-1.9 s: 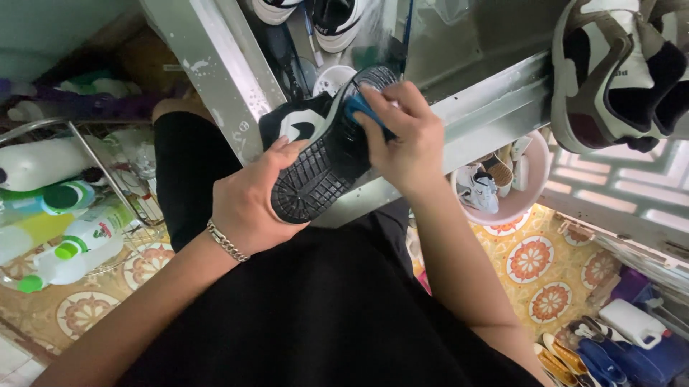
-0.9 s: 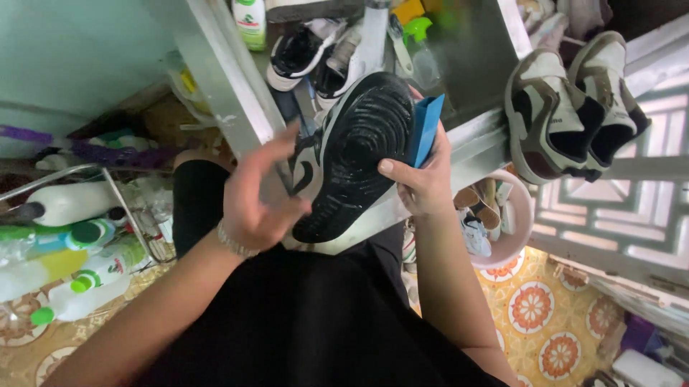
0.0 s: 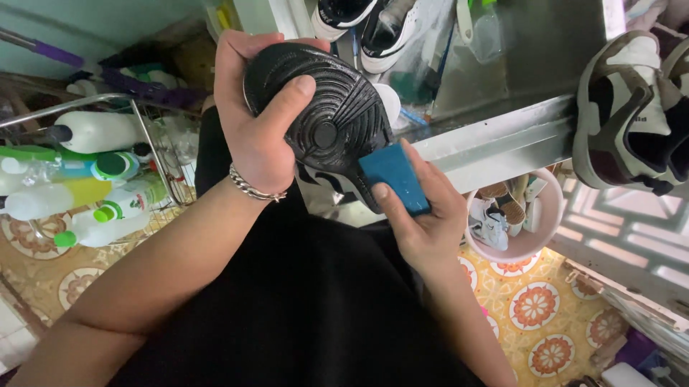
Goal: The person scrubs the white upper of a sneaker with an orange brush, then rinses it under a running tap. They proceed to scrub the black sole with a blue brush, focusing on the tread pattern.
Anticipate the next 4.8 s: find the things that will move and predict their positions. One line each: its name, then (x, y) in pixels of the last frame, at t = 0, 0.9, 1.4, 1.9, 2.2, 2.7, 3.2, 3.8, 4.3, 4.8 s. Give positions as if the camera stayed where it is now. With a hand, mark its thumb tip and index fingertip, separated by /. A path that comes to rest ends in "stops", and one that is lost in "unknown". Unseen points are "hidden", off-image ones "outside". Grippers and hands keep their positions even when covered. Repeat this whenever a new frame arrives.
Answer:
black and white sneaker with black sole: (323, 124) (333, 136) (355, 132) (369, 144) (367, 146) (357, 158) (351, 160) (345, 134) (340, 133) (326, 123)
blue scrub brush: (394, 178) (413, 164) (403, 195) (402, 203) (409, 197) (394, 198) (389, 194) (389, 191) (380, 188) (433, 155)
left hand: (305, 80)/(280, 49) (322, 101)/(293, 74) (347, 121)/(309, 92) (365, 144)/(329, 118) (362, 148)/(327, 125) (346, 170)/(312, 139) (335, 171)/(300, 139) (322, 132)/(286, 95) (318, 133)/(282, 98) (292, 109)/(263, 71)
right hand: (381, 185)/(405, 144) (402, 162)/(431, 130) (390, 200)/(406, 161) (391, 202)/(399, 170) (398, 197)/(409, 165) (381, 200)/(386, 170) (375, 203)/(376, 175) (378, 197)/(392, 163) (366, 193)/(384, 161) (412, 156)/(454, 122)

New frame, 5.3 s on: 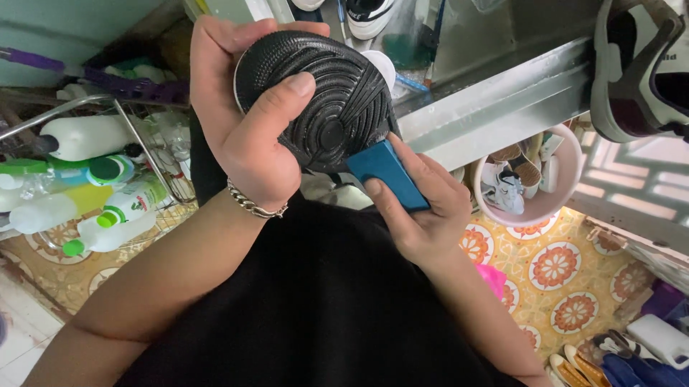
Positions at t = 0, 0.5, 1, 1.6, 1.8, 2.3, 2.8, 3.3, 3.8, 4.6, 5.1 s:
black and white sneaker with black sole: (321, 108) (316, 112) (285, 174) (277, 145) (304, 144) (335, 140) (342, 145) (345, 152) stops
blue scrub brush: (388, 176) (438, 130) (452, 72) (387, 56) (429, 78) (369, 165) (407, 133) (400, 139) (370, 169) (380, 125) (423, 78)
left hand: (303, 83)/(269, 38) (285, 74)/(249, 38) (229, 202)/(226, 171) (252, 215)/(230, 161) (281, 210)/(270, 128) (324, 198)/(309, 129) (330, 198)/(314, 132) (330, 205)/(313, 143) (332, 208)/(315, 143) (320, 206)/(311, 154) (313, 206)/(309, 153)
right hand: (371, 182)/(393, 140) (428, 129)/(454, 96) (425, 89)/(458, 56) (401, 82)/(390, 40) (423, 90)/(437, 48) (364, 186)/(368, 147) (388, 162)/(391, 136) (381, 171)/(381, 147) (373, 197)/(365, 172) (387, 124)/(393, 108) (400, 89)/(409, 73)

